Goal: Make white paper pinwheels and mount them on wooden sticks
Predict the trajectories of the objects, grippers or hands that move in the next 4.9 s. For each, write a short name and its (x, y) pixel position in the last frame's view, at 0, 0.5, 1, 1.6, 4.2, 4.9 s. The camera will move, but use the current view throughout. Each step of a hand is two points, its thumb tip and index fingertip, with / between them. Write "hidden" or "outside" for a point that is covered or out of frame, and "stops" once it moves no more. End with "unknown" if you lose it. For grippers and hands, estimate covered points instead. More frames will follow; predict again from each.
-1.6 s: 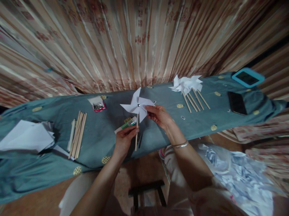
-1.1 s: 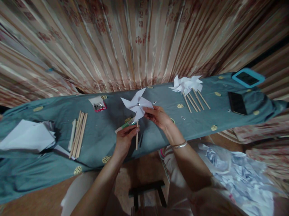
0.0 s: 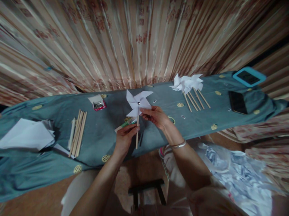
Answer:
white paper pinwheel on wooden stick: (139, 107) (138, 106) (125, 99) (120, 96) (178, 90) (178, 90)
left hand: (140, 127)/(138, 125) (140, 126)/(138, 124) (129, 121)/(127, 119) (123, 120)/(122, 117) outside (34, 136)/(45, 139)
right hand: (138, 110)/(141, 112) (138, 109)/(141, 111) (129, 126)/(131, 127) (118, 136)/(122, 135) (144, 128)/(148, 121) (106, 132)/(105, 123)

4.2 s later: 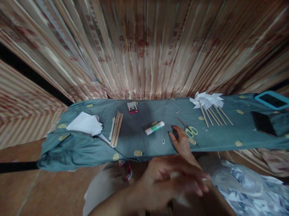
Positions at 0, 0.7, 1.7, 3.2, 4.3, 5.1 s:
white paper square: hidden hidden hidden (148, 122) (171, 139) (171, 135)
green and white glue stick: (155, 128) (155, 128) (155, 128) (155, 128) (160, 126) (147, 125)
left hand: (185, 164)/(194, 176) (102, 122)/(104, 125) (98, 129)/(96, 134) (141, 123)/(143, 121) (157, 131)/(159, 124) (170, 146)/(171, 140)
right hand: (170, 132)/(172, 127) (142, 129)/(140, 122) (142, 135)/(139, 130) (165, 121)/(162, 117) (181, 147)/(171, 137) (177, 143)/(173, 143)

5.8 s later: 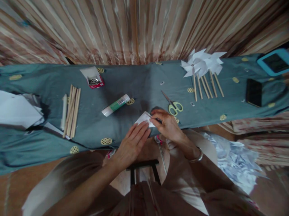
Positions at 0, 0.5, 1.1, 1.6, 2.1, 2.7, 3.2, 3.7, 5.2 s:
left hand: (143, 139)/(151, 131) (145, 143)/(150, 132) (147, 144)/(150, 133) (147, 144)/(151, 132) (148, 143)/(151, 132) (146, 143)/(151, 131) (138, 142)/(145, 130) (132, 143)/(139, 131) (137, 133)/(141, 131)
right hand: (152, 119)/(151, 122) (151, 117)/(152, 120) (150, 116)/(152, 120) (150, 115)/(151, 120) (150, 114)/(151, 118) (149, 119)/(151, 119) (154, 124)/(154, 118) (165, 121)/(159, 119) (152, 128)/(146, 126)

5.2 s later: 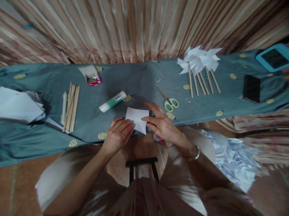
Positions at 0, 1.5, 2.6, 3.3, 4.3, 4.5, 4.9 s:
white paper square: (137, 119) (132, 118) stops
left hand: (132, 128)/(136, 126) (127, 128)/(129, 121) (126, 128)/(128, 124) stops
right hand: (147, 123)/(141, 122) (138, 116)/(138, 117) (140, 116)/(137, 115) (139, 115)/(137, 114) (133, 118)/(135, 111) (130, 122)/(132, 110) (143, 114)/(143, 104)

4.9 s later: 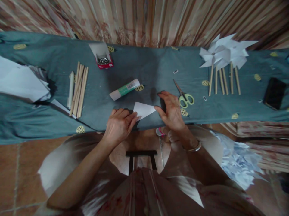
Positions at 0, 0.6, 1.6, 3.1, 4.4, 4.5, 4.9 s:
white paper square: (142, 110) (144, 109) (143, 110) (150, 96) (138, 79) (134, 73) (112, 58)
green-handled scissors: (184, 96) (184, 96) (184, 96) hidden (169, 93) (165, 89) (141, 105)
left hand: (138, 118)/(136, 115) (137, 117)/(136, 115) (134, 121)/(136, 114) (141, 91)/(139, 92) (137, 76)/(131, 70) (133, 71)/(127, 67) (111, 55)/(106, 49)
right hand: (155, 106)/(156, 96) (138, 132)/(132, 127) (153, 111)/(151, 106) (169, 97)/(164, 95) (167, 98)/(166, 92) (165, 96)/(162, 90) (143, 112)/(133, 104)

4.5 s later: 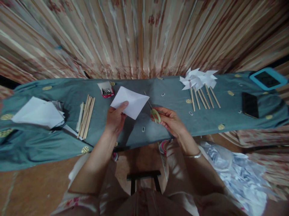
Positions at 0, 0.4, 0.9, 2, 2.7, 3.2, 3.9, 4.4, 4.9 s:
white paper square: (130, 102) (115, 94) (121, 96) (122, 97) (122, 98) (124, 98) stops
green-handled scissors: (154, 112) (137, 125) (134, 126) (136, 126) stops
left hand: (129, 102)/(125, 99) (114, 94)/(111, 89) (119, 96)/(118, 96) (121, 97)/(118, 97) (121, 98)/(119, 99) (123, 99)/(121, 99) stops
right hand: (155, 116)/(153, 111) (137, 131)/(130, 124) (129, 136)/(126, 126) (131, 133)/(128, 126) (130, 131)/(128, 126) stops

